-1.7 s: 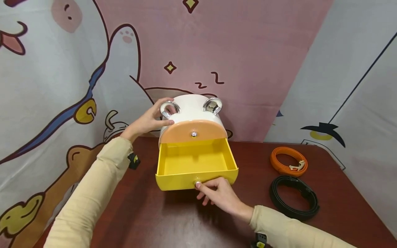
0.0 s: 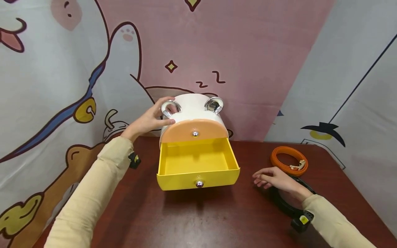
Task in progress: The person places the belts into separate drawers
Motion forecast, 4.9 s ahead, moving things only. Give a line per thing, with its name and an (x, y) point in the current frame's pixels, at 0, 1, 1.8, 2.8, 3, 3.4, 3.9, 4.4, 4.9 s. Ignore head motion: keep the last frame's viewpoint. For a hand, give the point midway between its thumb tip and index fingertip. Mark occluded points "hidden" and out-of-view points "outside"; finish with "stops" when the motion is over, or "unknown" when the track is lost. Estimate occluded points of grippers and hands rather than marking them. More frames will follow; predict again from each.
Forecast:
coiled black belt: (293, 197) (293, 197) (293, 197) (291, 195) (289, 194) (282, 189) (270, 181) (265, 173) (264, 164)
right hand: (260, 177) (296, 171) (303, 180) (298, 181) (298, 180) (290, 175) (279, 168) (276, 160) (273, 150)

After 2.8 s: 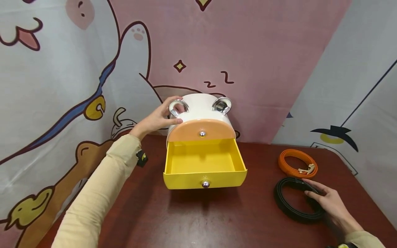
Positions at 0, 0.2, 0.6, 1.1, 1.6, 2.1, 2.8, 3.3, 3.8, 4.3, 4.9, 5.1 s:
coiled black belt: (300, 199) (299, 198) (291, 193) (279, 185) (275, 176) (273, 167) (270, 158) (268, 154) (266, 149) (255, 150) (242, 151) (237, 152)
right hand: (307, 185) (307, 184) (299, 179) (288, 171) (285, 163) (282, 153) (278, 143) (275, 137) (273, 132) (262, 132) (249, 134) (243, 135)

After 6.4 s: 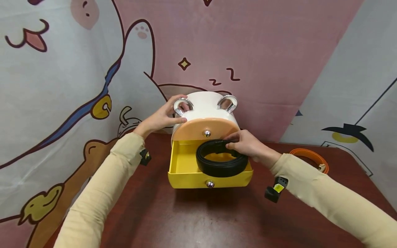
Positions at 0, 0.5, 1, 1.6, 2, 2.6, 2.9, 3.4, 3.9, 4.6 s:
coiled black belt: (222, 158) (216, 156) (213, 160) stops
right hand: (229, 144) (226, 145) (226, 144) (226, 144) (227, 144) (233, 148) (233, 156) (232, 167) (228, 177) (222, 193)

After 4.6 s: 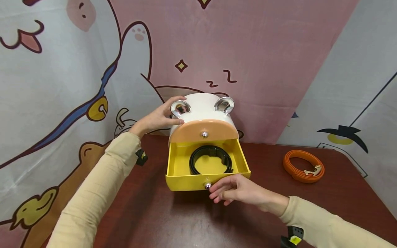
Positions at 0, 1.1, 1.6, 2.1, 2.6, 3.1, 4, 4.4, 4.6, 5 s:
yellow drawer: (207, 167) (207, 167) (207, 165) (206, 162) (206, 159) (206, 156) (205, 154) (204, 153) stops
right hand: (219, 195) (209, 191) (208, 188) (208, 181) (208, 174) (207, 169) (207, 163) (207, 160) (206, 159) (206, 156)

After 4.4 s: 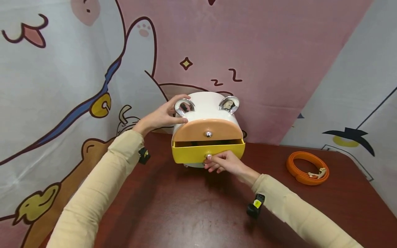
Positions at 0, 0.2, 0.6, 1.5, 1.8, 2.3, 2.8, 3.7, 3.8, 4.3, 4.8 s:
pale green drawer: (197, 165) (197, 165) (197, 165) (197, 165) (197, 165) (197, 165) (197, 165) (197, 165) (197, 165) (197, 165) (207, 162)
right hand: (211, 160) (210, 159) (210, 156) (209, 154) (209, 154) (211, 162) (211, 169) (207, 171) (207, 170) (207, 166) (208, 166)

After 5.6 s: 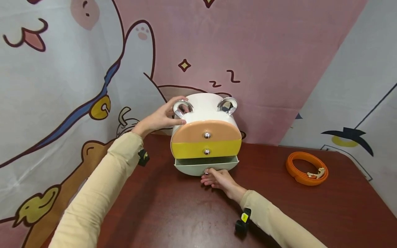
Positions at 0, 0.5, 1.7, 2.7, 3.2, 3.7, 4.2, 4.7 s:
pale green drawer: (206, 166) (207, 169) (208, 175) (209, 178) stops
right hand: (208, 175) (208, 181) (211, 192) (211, 199) (215, 205) (228, 206) (241, 203) (255, 191)

